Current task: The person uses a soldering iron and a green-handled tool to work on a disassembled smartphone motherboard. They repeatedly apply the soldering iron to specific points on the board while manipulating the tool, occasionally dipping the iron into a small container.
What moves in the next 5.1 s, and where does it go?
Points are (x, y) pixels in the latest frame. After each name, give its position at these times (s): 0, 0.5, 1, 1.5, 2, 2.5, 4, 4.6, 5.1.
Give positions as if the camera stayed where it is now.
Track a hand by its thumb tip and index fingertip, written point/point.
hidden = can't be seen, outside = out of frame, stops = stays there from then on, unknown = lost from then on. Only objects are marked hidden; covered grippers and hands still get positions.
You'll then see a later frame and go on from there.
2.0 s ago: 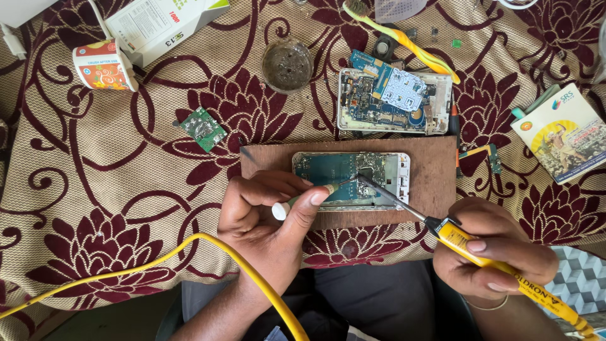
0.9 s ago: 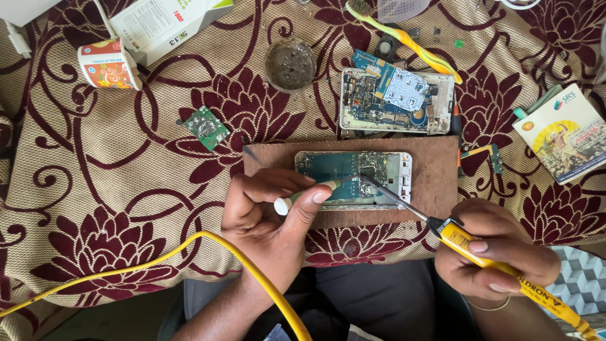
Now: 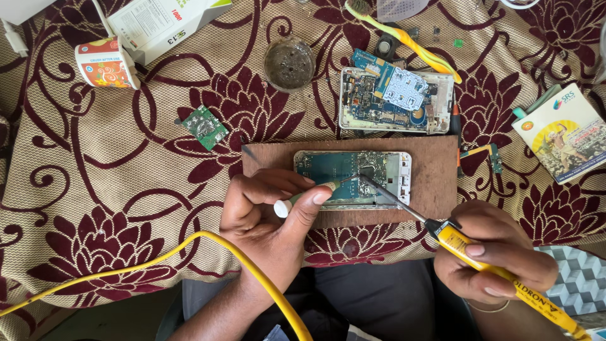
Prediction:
right hand: (487, 282)/(490, 244) (494, 289)/(491, 245) (482, 280)/(487, 244) (494, 287)/(492, 246) (494, 293)/(493, 251) (500, 293)/(494, 249) (483, 278)/(490, 244) (483, 280)/(486, 244) (491, 285)/(490, 244)

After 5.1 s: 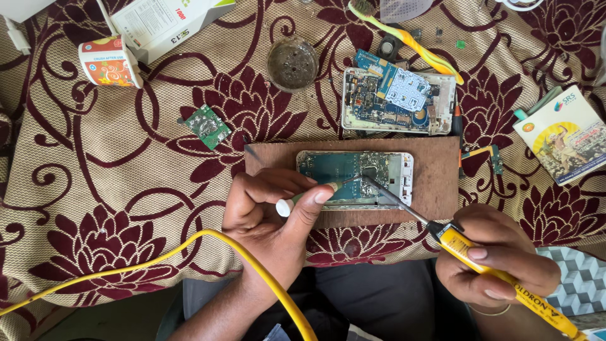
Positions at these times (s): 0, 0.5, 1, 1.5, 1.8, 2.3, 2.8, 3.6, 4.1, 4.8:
yellow soldering iron: (457, 243) (454, 242) (466, 247) (483, 231) (469, 225) (462, 216) (482, 214) (463, 222) (475, 224) (522, 182)
green-handled screwdriver: (319, 192) (318, 193) (318, 185) (280, 192) (281, 191) (279, 195) (279, 195) (279, 195) (279, 195) (269, 197)
left hand: (321, 191)/(285, 197) (322, 192)/(286, 197) (312, 191)/(277, 196) (290, 213)/(265, 230) (288, 210)/(267, 219) (294, 249)/(256, 244) (253, 329)/outside outside (317, 327)/(296, 321) (264, 225)/(244, 227)
right hand: (494, 285)/(492, 244) (492, 286)/(487, 244) (502, 292)/(496, 249) (524, 275)/(523, 237) (490, 266)/(493, 224) (460, 264)/(460, 218) (491, 259)/(486, 216) (481, 269)/(481, 225) (502, 269)/(498, 226) (577, 180)/(529, 186)

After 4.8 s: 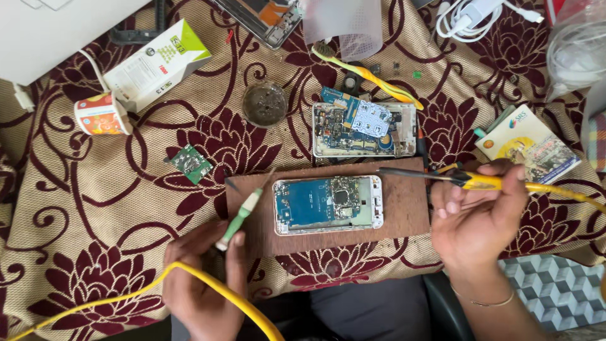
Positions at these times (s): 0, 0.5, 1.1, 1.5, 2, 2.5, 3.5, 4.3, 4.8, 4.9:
yellow soldering iron: (478, 182) (449, 149) (405, 112) (403, 120) (405, 128) (404, 130) (404, 133) stops
green-handled screwdriver: (246, 208) (286, 211) (296, 196) (297, 193) (299, 192) stops
left hand: (241, 234)/(221, 236) (270, 222)/(247, 207) (287, 203)/(264, 190) (287, 200)/(266, 192) (294, 199)/(272, 188) stops
right hand: (525, 177)/(485, 186) (506, 110)/(461, 149) (430, 58)/(416, 101) (429, 72)/(415, 109) (430, 81)/(416, 116) (430, 85)/(417, 117) (432, 87)/(421, 121) (436, 87)/(425, 117) (433, 90)/(423, 124) (433, 89)/(422, 125)

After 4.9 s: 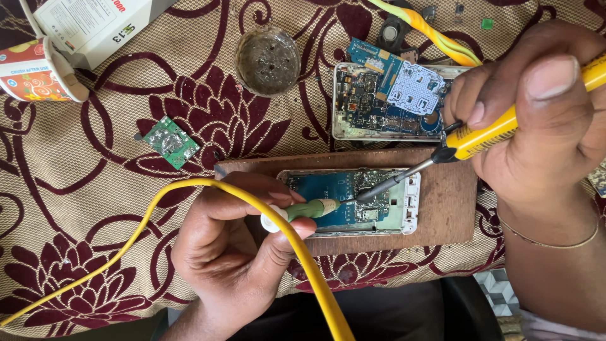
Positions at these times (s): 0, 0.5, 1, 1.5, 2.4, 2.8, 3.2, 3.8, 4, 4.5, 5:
yellow soldering iron: (472, 138) (471, 141) (472, 143) (479, 146) (478, 159) (479, 160) (482, 161) (486, 187) (484, 199) (485, 199) (482, 203)
left hand: (300, 229)/(271, 212) (292, 232)/(268, 210) (294, 235)/(271, 214) (295, 235)/(271, 214) (298, 238)/(275, 218) (301, 238)/(275, 216) (303, 238)/(276, 214) (305, 242)/(267, 217) (305, 239)/(267, 216) (306, 242)/(268, 216) (304, 245)/(271, 215)
right hand: (559, 72)/(502, 119) (559, 80)/(500, 122) (563, 87)/(500, 121) (570, 98)/(505, 130) (571, 121)/(503, 147) (569, 119)/(498, 143) (569, 120)/(502, 140) (565, 173)/(499, 182) (565, 199)/(502, 193) (560, 202)/(502, 196) (544, 208)/(501, 202)

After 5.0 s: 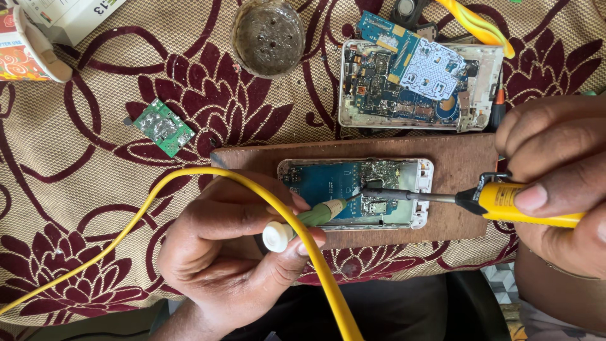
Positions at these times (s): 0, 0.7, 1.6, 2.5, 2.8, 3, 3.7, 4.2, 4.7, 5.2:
yellow soldering iron: (506, 201) (506, 200) (517, 194) (518, 193) (513, 191) (510, 191) (507, 191) (512, 199) (505, 242) (494, 270)
green-handled screwdriver: (320, 214) (324, 218) (320, 213) (309, 209) (309, 208) (309, 209) (308, 210) (309, 210) (305, 215) (300, 218)
left hand: (304, 246)/(268, 213) (311, 244)/(274, 218) (306, 241)/(263, 217) (294, 233)/(239, 215) (291, 229)/(239, 213) (291, 232)/(240, 218) (292, 230)/(241, 214) (292, 230)/(241, 212) (296, 238)/(241, 219) (296, 237)/(258, 225)
right hand: (582, 210)/(528, 200) (577, 204)/(526, 197) (585, 201)/(538, 192) (589, 197)/(535, 189) (598, 199)/(534, 188) (595, 197)/(532, 186) (587, 197)/(528, 189) (574, 227)/(537, 198) (504, 261)/(524, 255) (507, 294)/(519, 289)

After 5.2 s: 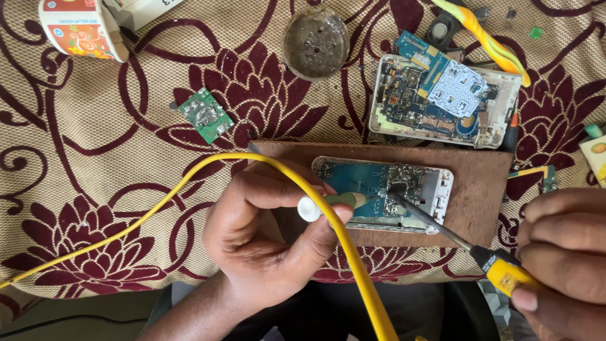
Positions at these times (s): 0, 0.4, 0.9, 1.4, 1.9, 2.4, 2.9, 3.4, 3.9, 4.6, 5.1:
yellow soldering iron: (507, 276) (566, 234) (599, 90) (582, 117) (555, 120) (556, 123) (558, 128) (557, 136) stops
green-handled screwdriver: (345, 201) (343, 199) (343, 197) (356, 198) (359, 191) (362, 192) stops
left hand: (338, 219)/(306, 204) (329, 210)/(294, 198) (318, 220)/(291, 207) (332, 214)/(309, 193) (336, 212)/(309, 193) (340, 213)/(318, 196) (341, 216)/(316, 194) (342, 219)/(317, 192) (345, 218)/(321, 191) (342, 216)/(318, 192) (336, 216)/(316, 188)
right hand: (517, 300)/(530, 294) (567, 251)/(581, 235) outside outside outside/(602, 105) outside outside/(602, 106) outside/(590, 123) outside/(590, 129) outside/(585, 123) outside/(587, 123)

